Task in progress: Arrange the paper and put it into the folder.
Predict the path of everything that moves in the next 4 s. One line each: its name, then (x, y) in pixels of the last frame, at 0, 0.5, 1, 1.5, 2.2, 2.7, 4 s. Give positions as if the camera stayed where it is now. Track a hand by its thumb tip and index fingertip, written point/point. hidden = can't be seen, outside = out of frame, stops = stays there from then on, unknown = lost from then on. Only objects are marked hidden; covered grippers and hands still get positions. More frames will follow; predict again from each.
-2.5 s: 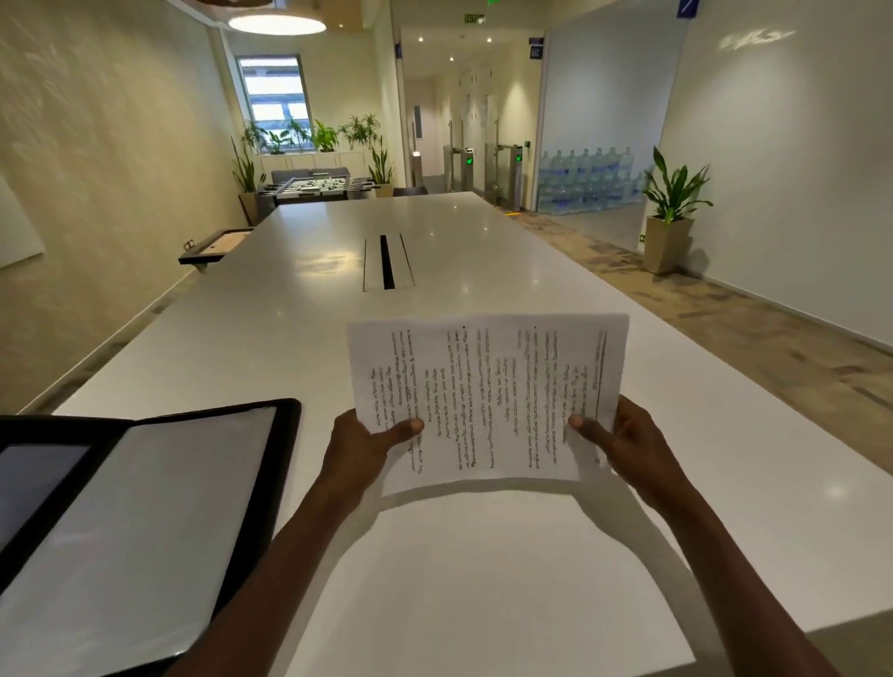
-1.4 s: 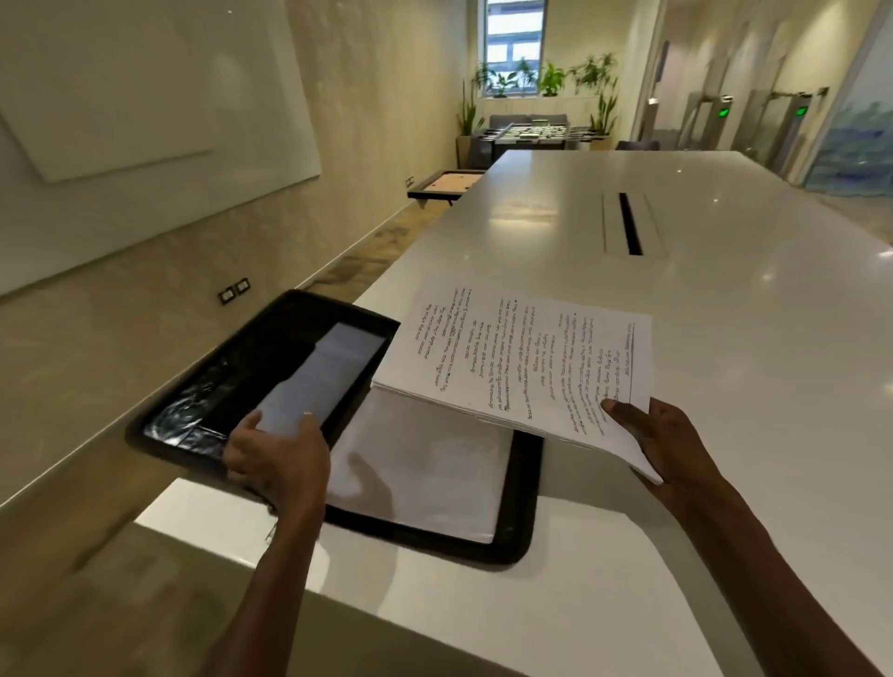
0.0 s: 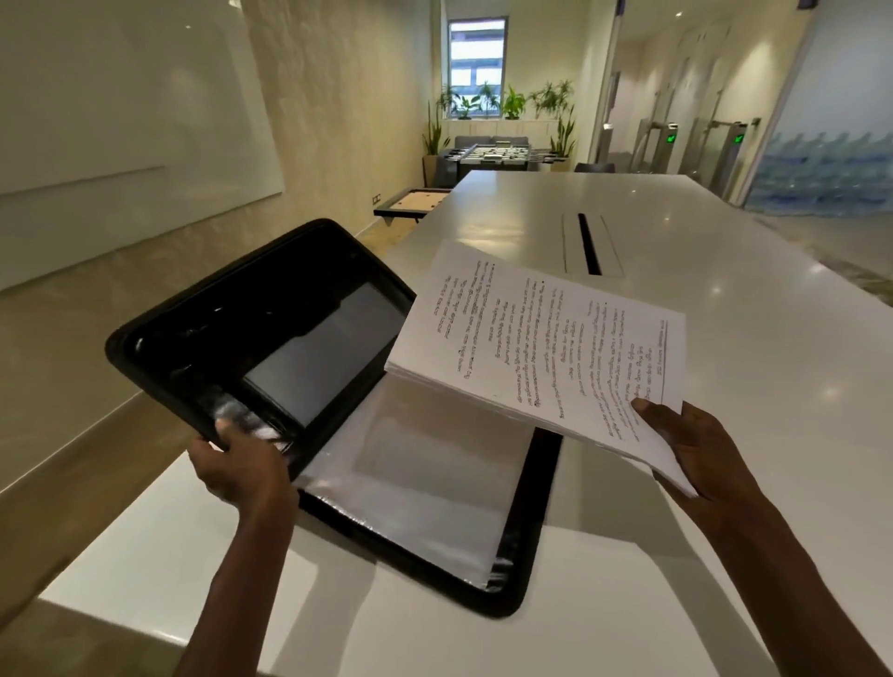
stack of handwritten papers: (541, 349) (756, 336) (812, 382) (782, 406) (821, 403) (874, 435) outside
black zippered portfolio folder: (342, 412) (521, 391) (591, 392) (603, 432) (624, 451) (630, 420) (630, 420)
left hand: (215, 424)/(225, 428) (403, 313)/(406, 312) (497, 297)/(494, 294) (510, 320)/(511, 318) (565, 331)/(554, 319) (747, 514)/(731, 491) (753, 475)/(773, 469)
right hand: (640, 406)/(624, 387) (892, 424)/(858, 401) outside outside outside outside outside

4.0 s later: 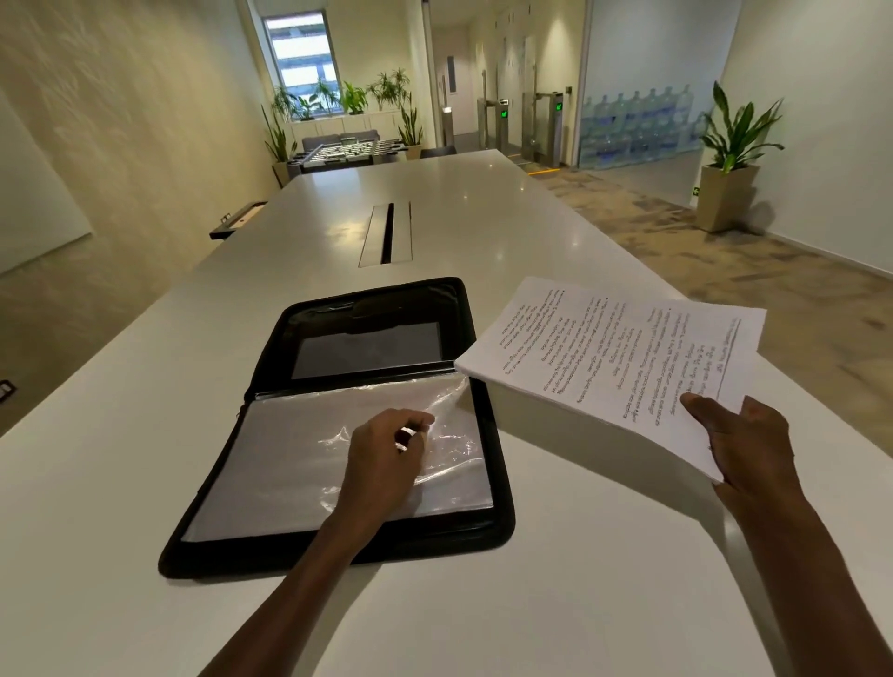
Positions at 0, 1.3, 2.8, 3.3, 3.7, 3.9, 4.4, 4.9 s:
stack of handwritten papers: (619, 360) (598, 431) (583, 402) (582, 405) (589, 418) (587, 423) (583, 428) (562, 421)
left hand: (422, 431)/(433, 421) (464, 434)/(445, 425) (443, 355)/(440, 359) (456, 350)/(461, 362) (455, 415)/(449, 406) (459, 450)/(447, 426) (431, 473)/(433, 475) (484, 478)/(477, 463)
right hand: (686, 398)/(694, 376) (681, 440)/(678, 425) (660, 421)/(651, 403) (653, 418)/(645, 403) (650, 426)/(641, 408) (650, 427)/(639, 407) (649, 430)/(639, 407) (631, 418)/(616, 398)

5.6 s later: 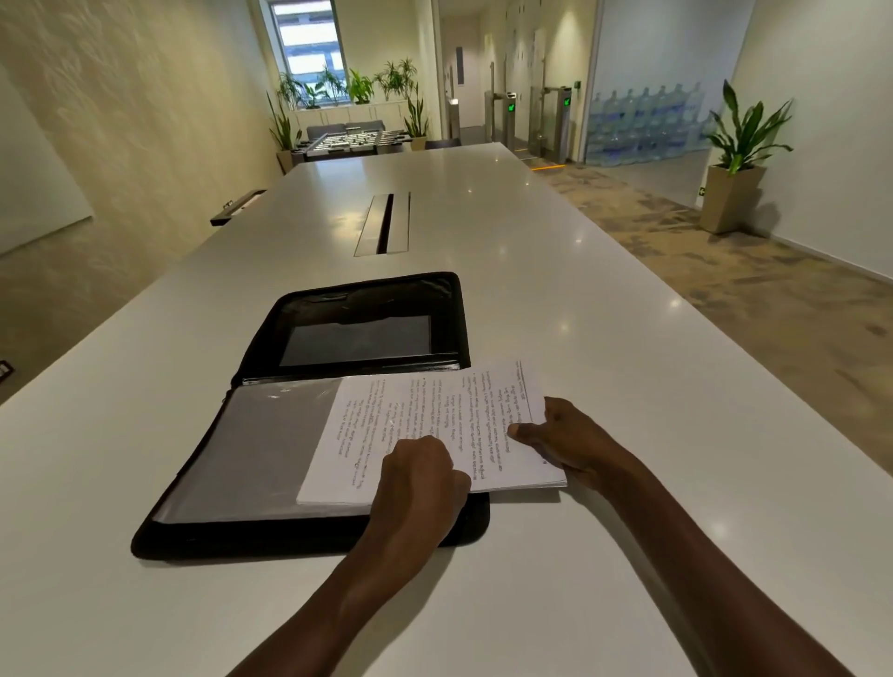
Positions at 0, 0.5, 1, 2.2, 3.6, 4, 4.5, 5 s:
stack of handwritten papers: (430, 430) (419, 428) (338, 442) (311, 446) stops
left hand: (450, 463)/(443, 483) (450, 457)/(440, 483) (453, 439)/(447, 452) (444, 438)/(445, 459) (346, 444)/(322, 398) (332, 469)/(315, 419) (244, 354)/(244, 352) (241, 340)/(246, 359)
right hand: (508, 429)/(504, 418) (537, 438)/(530, 422) (451, 436)/(446, 423) (452, 454)/(430, 464) (379, 461)/(390, 418) (373, 500)/(396, 441) (438, 361)/(429, 374) (449, 316)/(441, 347)

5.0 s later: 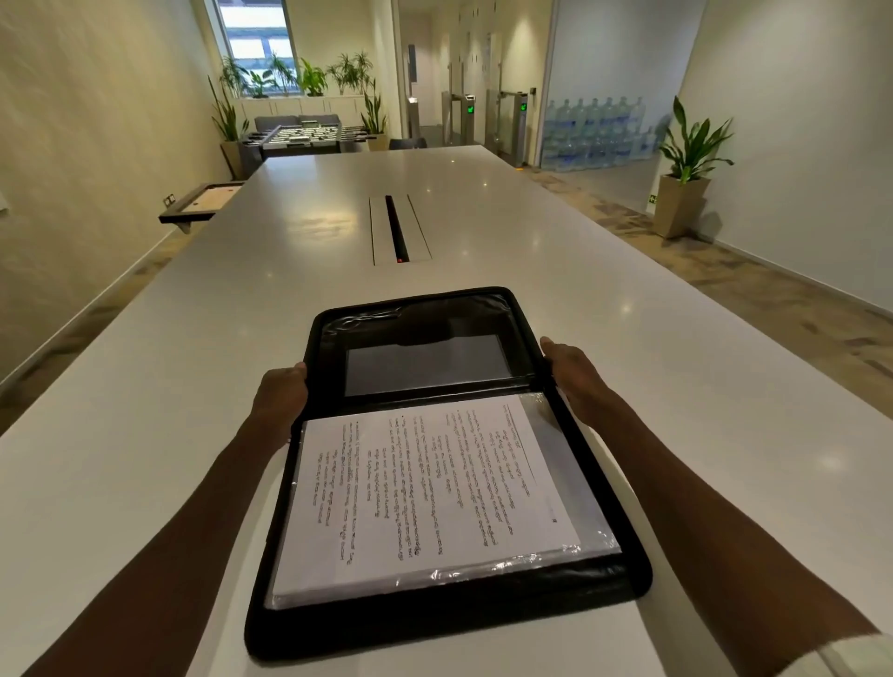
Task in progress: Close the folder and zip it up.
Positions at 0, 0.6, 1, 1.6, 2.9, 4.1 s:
black zippered portfolio folder: (430, 426) (428, 415) (430, 417) (435, 450) (441, 493) (448, 481)
left hand: (301, 369)/(309, 390) (289, 342)/(300, 352) (252, 288)/(280, 307) (198, 341)/(249, 354) (287, 555)/(272, 528) (280, 505)/(240, 487)
right hand: (544, 338)/(535, 371) (556, 306)/(542, 320) (582, 281)/(555, 287) (656, 304)/(613, 327) (609, 511)/(621, 516) (455, 533)/(469, 525)

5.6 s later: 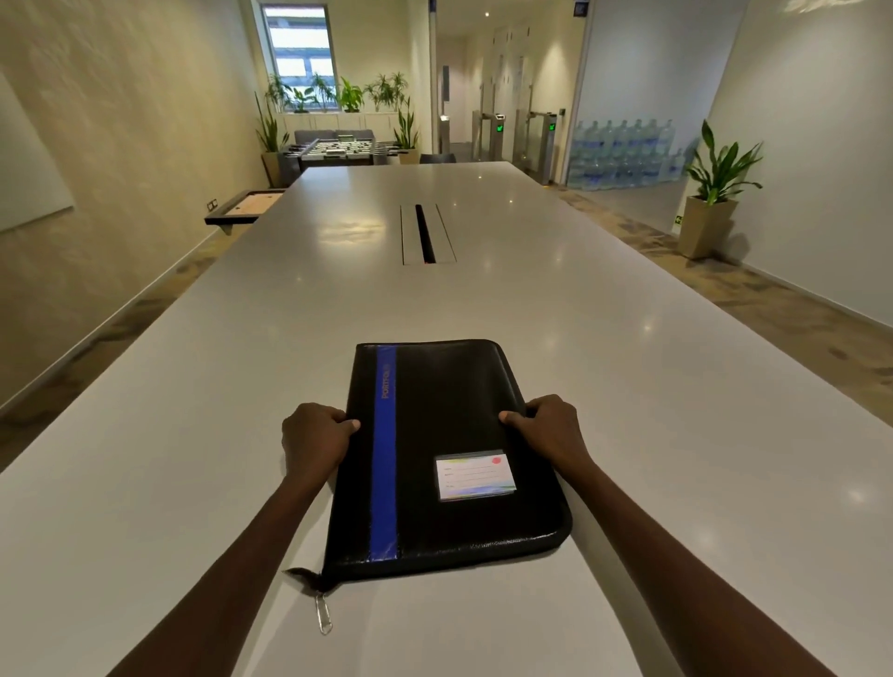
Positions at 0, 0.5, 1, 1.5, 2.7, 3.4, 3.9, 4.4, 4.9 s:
left hand: (357, 420)/(347, 417) (354, 416)/(346, 413) (333, 480)/(330, 498) (303, 602)/(314, 573) (293, 589)/(305, 581) (289, 592)/(302, 583) (286, 593)/(297, 585) (287, 591)/(295, 578) (529, 569)/(517, 514)
right hand: (500, 413)/(521, 435) (497, 413)/(524, 426) (427, 447)/(434, 447) (293, 618)/(323, 605) (396, 571)/(402, 602) (419, 582)/(430, 617) (488, 567)/(493, 599) (560, 557)/(569, 583) (560, 550)/(554, 553)

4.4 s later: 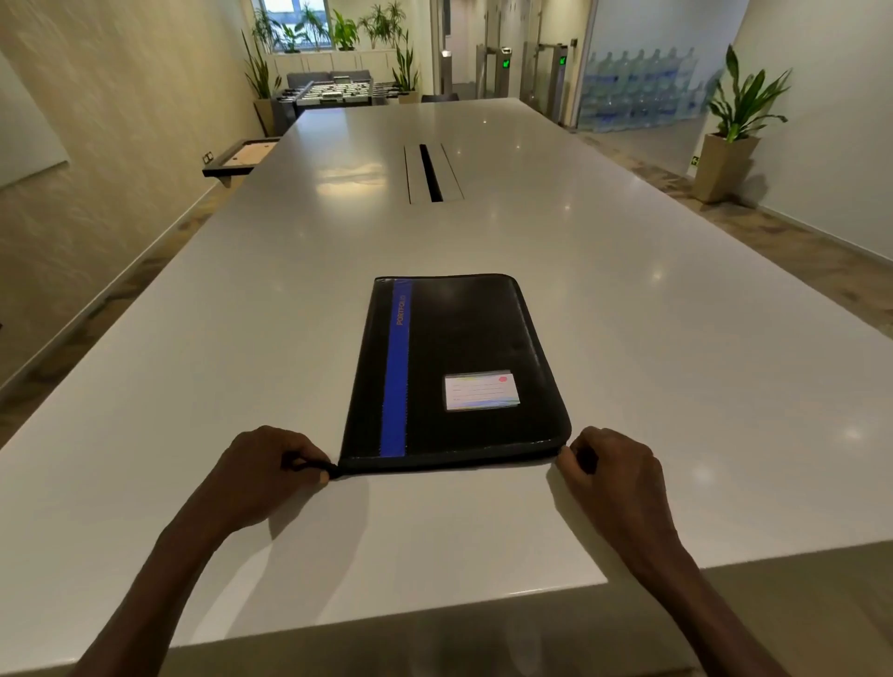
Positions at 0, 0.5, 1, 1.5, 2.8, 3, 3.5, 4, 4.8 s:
black zippered portfolio folder: (453, 366) (455, 363) (457, 365) (455, 364) (446, 369) (446, 371) (442, 376) (440, 382) (437, 373)
left hand: (323, 481)/(330, 469) (542, 455)/(530, 411) (546, 452)/(531, 452) (554, 439)/(537, 449) (541, 334)/(536, 338) (554, 336)/(540, 332) (554, 337)/(536, 333) (537, 353)/(528, 351) (503, 262)/(499, 268)
right hand: (570, 451)/(577, 472) (570, 445)/(564, 447) (581, 417)/(582, 431) (562, 354)/(556, 364) (551, 334)/(545, 339) (546, 319)/(541, 326) (535, 295)/(531, 302) (525, 280)/(516, 282) (516, 274)/(507, 273)

